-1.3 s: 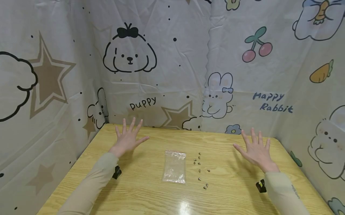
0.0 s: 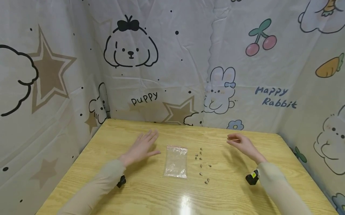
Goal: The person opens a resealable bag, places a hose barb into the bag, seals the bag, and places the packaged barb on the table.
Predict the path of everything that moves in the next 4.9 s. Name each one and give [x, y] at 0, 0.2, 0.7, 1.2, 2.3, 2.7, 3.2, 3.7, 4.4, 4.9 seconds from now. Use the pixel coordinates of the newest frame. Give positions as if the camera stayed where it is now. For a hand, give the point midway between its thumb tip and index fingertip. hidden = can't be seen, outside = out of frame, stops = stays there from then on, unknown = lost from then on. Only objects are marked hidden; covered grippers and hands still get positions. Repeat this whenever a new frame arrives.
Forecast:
left hand: [160, 141] [163, 146] [172, 160] unknown
right hand: [226, 137] [222, 139] [210, 139] [197, 139] [182, 146] [184, 148] [184, 148] [186, 152] [186, 156] [183, 156]

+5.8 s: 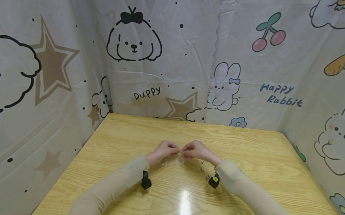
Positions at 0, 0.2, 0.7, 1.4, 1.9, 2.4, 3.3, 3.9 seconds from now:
clear resealable plastic bag: [175, 157] [175, 157] [175, 157] [174, 156] [175, 158] [175, 158] [176, 158] [179, 152]
right hand: [182, 152] [182, 152] [183, 151] [183, 150] [183, 150] [183, 150] [185, 149] [191, 147]

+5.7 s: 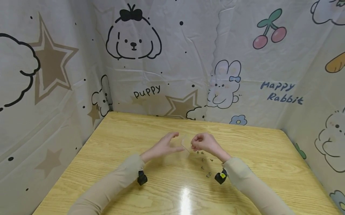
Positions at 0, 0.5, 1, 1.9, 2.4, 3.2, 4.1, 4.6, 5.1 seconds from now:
small metal hose barb: [211, 160] [211, 160] [211, 160] [211, 160] [211, 160] [211, 160] [212, 158] [206, 148] [195, 142]
left hand: [181, 139] [184, 145] [184, 146] [183, 149] stops
right hand: [191, 142] [190, 141] [192, 141] [192, 141] [202, 138] [211, 158] [211, 157] [206, 147] [196, 141]

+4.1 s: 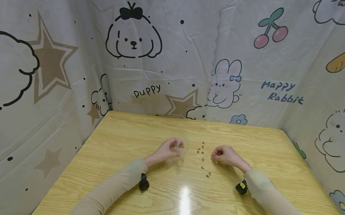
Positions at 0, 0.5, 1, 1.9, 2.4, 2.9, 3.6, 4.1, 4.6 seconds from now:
small metal hose barb: [212, 158] [206, 148] [196, 142] hidden hidden hidden hidden hidden hidden
small metal hose barb: [203, 143] [203, 143] [203, 143] [203, 143] [203, 143] [203, 143] [204, 143] [204, 140] [198, 138]
right hand: [211, 156] [206, 147] [196, 140] [191, 136] [202, 136] [203, 140] [203, 141] [204, 138] [198, 136]

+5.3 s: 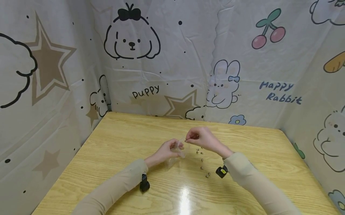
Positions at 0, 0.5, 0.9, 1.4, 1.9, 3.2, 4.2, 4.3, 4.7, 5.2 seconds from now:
small metal hose barb: [202, 148] [202, 148] [202, 148] [202, 148] [201, 147] [199, 140] hidden hidden hidden hidden
right hand: [186, 140] [191, 137] [201, 140] [202, 146] [201, 146] [198, 139] [187, 137] [189, 137] [197, 138] [199, 146]

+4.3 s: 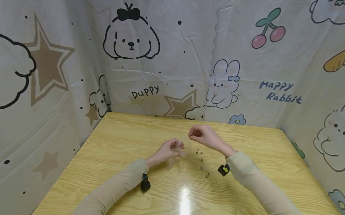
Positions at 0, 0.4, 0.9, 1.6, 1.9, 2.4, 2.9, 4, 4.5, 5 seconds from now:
small metal hose barb: [197, 149] [197, 149] [197, 149] [198, 149] [198, 149] [199, 143] [192, 137] hidden hidden hidden
right hand: [189, 137] [197, 138] [199, 146] [197, 148] [197, 148] [198, 142] [192, 136] [196, 139] [203, 148] [201, 152]

